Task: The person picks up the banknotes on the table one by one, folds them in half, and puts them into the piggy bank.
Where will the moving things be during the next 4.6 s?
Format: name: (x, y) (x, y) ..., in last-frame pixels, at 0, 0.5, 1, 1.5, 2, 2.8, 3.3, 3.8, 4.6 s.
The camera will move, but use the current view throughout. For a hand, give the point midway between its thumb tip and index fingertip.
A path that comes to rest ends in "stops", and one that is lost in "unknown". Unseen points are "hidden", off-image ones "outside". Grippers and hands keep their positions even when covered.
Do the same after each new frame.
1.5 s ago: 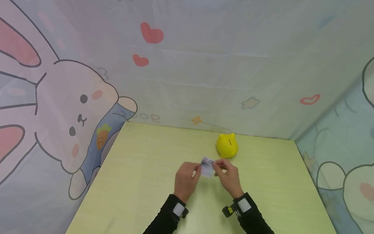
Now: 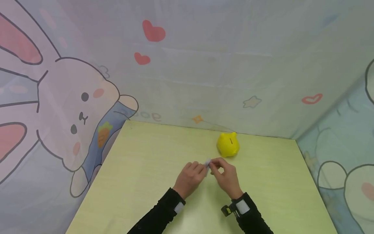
left hand: (208, 165) (208, 165) (209, 164) (209, 158) (208, 159) (206, 162) (204, 164) (204, 162) (208, 163)

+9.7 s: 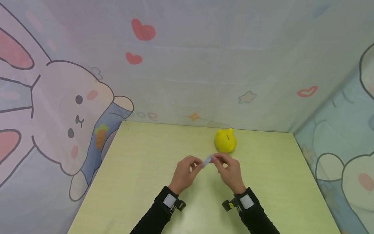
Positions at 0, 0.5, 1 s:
pale purple banknote: (207, 161) (213, 162) (221, 158)
left hand: (207, 161) (211, 161) (219, 156)
right hand: (216, 155) (216, 158) (225, 155)

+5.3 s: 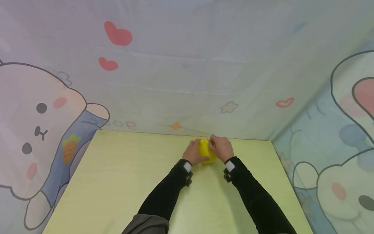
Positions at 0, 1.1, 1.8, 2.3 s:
right hand: (214, 141) (213, 141) (213, 148) (212, 148)

